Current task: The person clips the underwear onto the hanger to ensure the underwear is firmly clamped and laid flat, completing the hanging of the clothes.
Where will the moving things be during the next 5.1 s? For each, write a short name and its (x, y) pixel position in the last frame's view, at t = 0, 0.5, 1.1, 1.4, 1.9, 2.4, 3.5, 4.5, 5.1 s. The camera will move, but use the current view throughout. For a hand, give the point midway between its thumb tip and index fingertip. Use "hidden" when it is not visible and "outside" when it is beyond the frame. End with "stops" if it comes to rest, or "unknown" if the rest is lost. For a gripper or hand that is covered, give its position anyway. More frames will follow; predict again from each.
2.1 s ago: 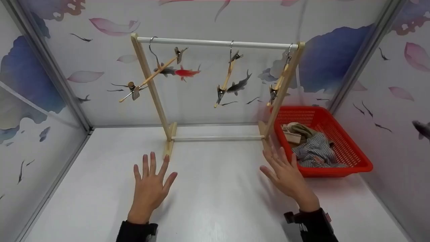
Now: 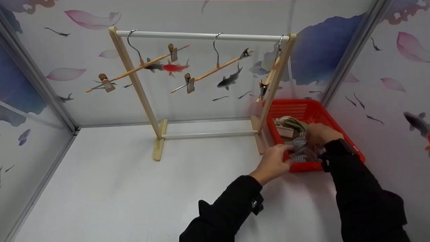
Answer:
gray striped underwear: (300, 147) (286, 126) (254, 169) (239, 169) (225, 175) (211, 175) (209, 176) (221, 184) (231, 181)
left hand: (295, 154) (284, 139) (246, 166) (233, 164) (218, 159) (208, 155) (192, 154) (205, 177) (222, 171)
right hand: (309, 145) (300, 110) (275, 147) (262, 155) (245, 162) (215, 183) (248, 156) (253, 156) (251, 157)

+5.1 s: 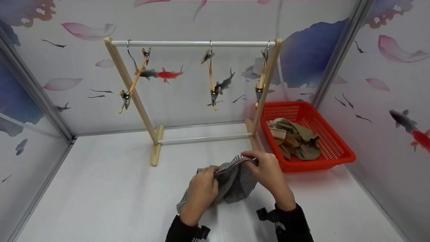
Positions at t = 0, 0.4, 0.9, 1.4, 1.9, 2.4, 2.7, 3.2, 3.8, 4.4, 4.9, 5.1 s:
gray striped underwear: (227, 182) (219, 180) (219, 179) (214, 174) (213, 171) (217, 188) (216, 186) (214, 183) (211, 183) (212, 181) stops
left hand: (218, 173) (194, 167) (192, 167) (176, 158) (162, 153) (160, 158) (165, 157) (170, 157) (181, 158) (180, 151) stops
right hand: (246, 158) (250, 157) (258, 153) (262, 152) (271, 144) (279, 146) (273, 149) (262, 150) (251, 153) (243, 145) stops

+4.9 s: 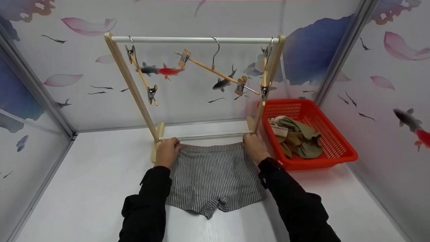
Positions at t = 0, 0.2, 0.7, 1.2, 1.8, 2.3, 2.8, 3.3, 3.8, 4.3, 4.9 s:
gray striped underwear: (213, 177) (214, 176) (207, 185) stops
left hand: (183, 145) (182, 146) (195, 144) (197, 185) (195, 195) unknown
right hand: (247, 142) (246, 142) (237, 141) (239, 178) (238, 185) (238, 189) unknown

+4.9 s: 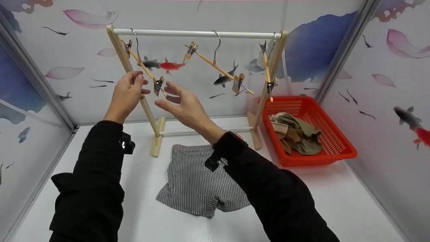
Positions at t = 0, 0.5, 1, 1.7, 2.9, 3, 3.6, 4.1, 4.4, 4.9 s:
wooden clip hanger: (142, 66) (144, 65) (150, 62) (150, 61) (169, 80) (172, 84) (203, 105) (208, 118) (209, 125) (212, 134)
left hand: (148, 75) (151, 71) (158, 69) (157, 67) (178, 91) (179, 95) (170, 109) (181, 125) (184, 129) (190, 140)
right hand: (166, 93) (163, 89) (167, 77) (167, 66) (203, 89) (206, 93) (237, 107) (243, 118) (243, 123) (246, 129)

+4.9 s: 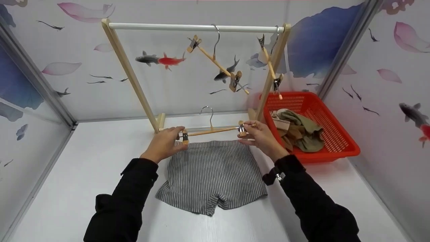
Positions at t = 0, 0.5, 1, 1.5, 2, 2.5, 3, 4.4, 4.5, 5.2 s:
left hand: (190, 137) (191, 137) (193, 139) (195, 141) (196, 141) (194, 138) (195, 140) (184, 146) stops
right hand: (247, 126) (245, 130) (242, 135) (242, 138) (240, 139) (240, 139) (237, 135) (193, 140) stops

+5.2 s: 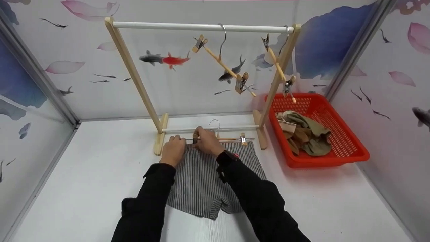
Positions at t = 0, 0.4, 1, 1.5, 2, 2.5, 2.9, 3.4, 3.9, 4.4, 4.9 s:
gray striped underwear: (212, 177) (213, 177) (212, 177) (210, 177) (210, 178) (211, 179) (217, 179) (217, 179) (217, 179) (226, 179) (226, 178)
wooden clip hanger: (219, 139) (225, 141) (233, 141) (232, 138) (228, 139) (228, 140) (209, 144) (209, 144) (204, 146) (211, 144) (211, 143)
left hand: (185, 145) (189, 145) (191, 148) (191, 143) (189, 143) (191, 144) (191, 140) (215, 133) (237, 135) (238, 140) (237, 139)
right hand: (197, 141) (197, 136) (196, 136) (195, 137) (192, 138) (191, 139) (204, 134) (240, 129) (249, 141) (248, 146) (249, 147)

